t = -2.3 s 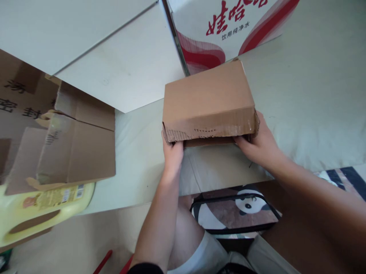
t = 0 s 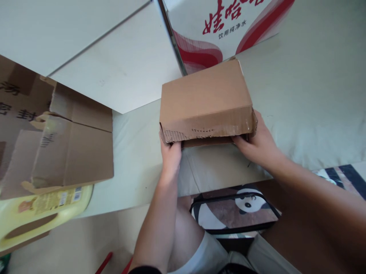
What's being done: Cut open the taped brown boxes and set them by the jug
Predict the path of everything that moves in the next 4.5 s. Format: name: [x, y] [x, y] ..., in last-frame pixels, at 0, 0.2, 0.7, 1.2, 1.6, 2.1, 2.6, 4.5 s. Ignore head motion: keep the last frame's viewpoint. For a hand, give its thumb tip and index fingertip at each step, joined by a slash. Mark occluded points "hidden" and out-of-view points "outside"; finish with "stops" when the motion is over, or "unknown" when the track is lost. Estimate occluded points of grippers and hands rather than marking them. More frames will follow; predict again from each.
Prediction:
left hand: [181, 132]/[167, 120] [181, 132]/[168, 119] [181, 132]/[168, 119] [181, 132]/[168, 121] [182, 133]/[168, 121] [181, 133]/[168, 121] [181, 133]/[168, 122] [171, 129]/[164, 126]
right hand: [233, 136]/[237, 109] [232, 136]/[237, 109] [233, 137]/[237, 109] [233, 137]/[238, 109] [233, 137]/[237, 109] [233, 137]/[237, 110] [234, 136]/[235, 112] [242, 127]/[245, 106]

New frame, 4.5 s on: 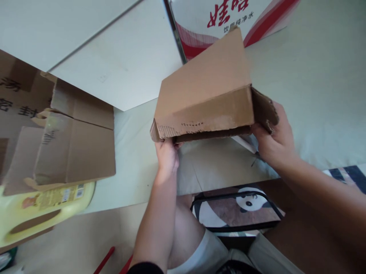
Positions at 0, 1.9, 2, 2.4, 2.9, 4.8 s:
brown cardboard box with torn taped edges: [207, 95] [195, 101] [201, 96] [224, 81] [218, 89] [192, 138]
left hand: [173, 126]/[166, 123] [160, 135]/[171, 133] [161, 136]/[172, 134] [184, 153]/[189, 132] [179, 142]/[177, 127] [141, 131]/[126, 131]
right hand: [247, 125]/[252, 103] [242, 150]/[237, 104] [248, 141]/[244, 97] [269, 113]/[266, 85] [273, 112]/[258, 91] [250, 131]/[234, 113]

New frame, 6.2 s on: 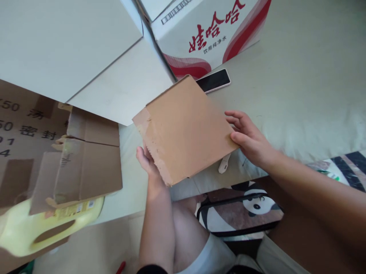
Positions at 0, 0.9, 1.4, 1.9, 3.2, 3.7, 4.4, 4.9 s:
brown cardboard box with torn taped edges: [184, 129] [189, 123] [190, 128] [187, 122] [188, 126] [186, 125] [170, 114] [181, 122]
white utility knife: [225, 162] [225, 162] [225, 162] [225, 162] [296, 153] [265, 165] [286, 141] hidden
left hand: [140, 144]/[157, 134] [157, 139]/[169, 138] [162, 143]/[172, 144] [161, 140]/[164, 127] [156, 143]/[171, 139] [157, 144]/[176, 138] [147, 140]/[161, 131] [154, 142]/[163, 138]
right hand: [227, 134]/[223, 116] [228, 136]/[225, 117] [231, 134]/[228, 116] [225, 150]/[215, 122] [272, 141]/[249, 137] [238, 160]/[223, 148] [260, 128]/[257, 129] [222, 145]/[216, 128]

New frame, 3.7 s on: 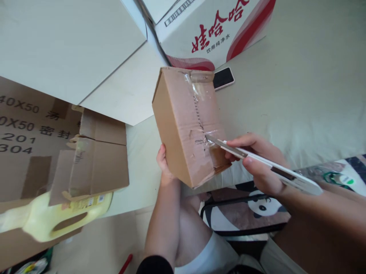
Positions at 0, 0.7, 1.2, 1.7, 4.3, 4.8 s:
brown cardboard box with torn taped edges: [189, 124] [173, 114] [184, 122] [194, 128] [231, 191] [226, 203]
white utility knife: [266, 165] [289, 141] hidden hidden hidden hidden
left hand: [160, 143]/[180, 137] [151, 139]/[165, 130] [158, 141]/[166, 137] unknown
right hand: [238, 160]/[224, 148] [262, 128]/[259, 128] [224, 145]/[218, 127] [218, 158]/[217, 144] [229, 150]/[223, 114] [230, 145]/[222, 121]

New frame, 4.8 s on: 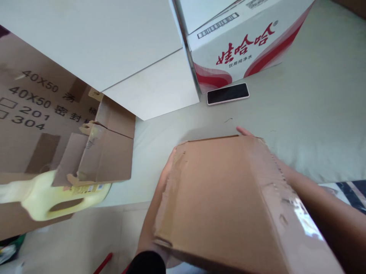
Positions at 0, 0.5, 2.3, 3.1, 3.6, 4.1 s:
brown cardboard box with torn taped edges: [232, 205] [226, 185] hidden hidden hidden hidden
brown cardboard box with notched flaps: [103, 155] [103, 155] [82, 172] [192, 176] [201, 178] [192, 143]
right hand: [243, 151]/[235, 129] [258, 127]/[251, 131] [82, 190]/[93, 179] [231, 158]/[236, 163] [225, 200]/[216, 180] [218, 169]/[202, 156]

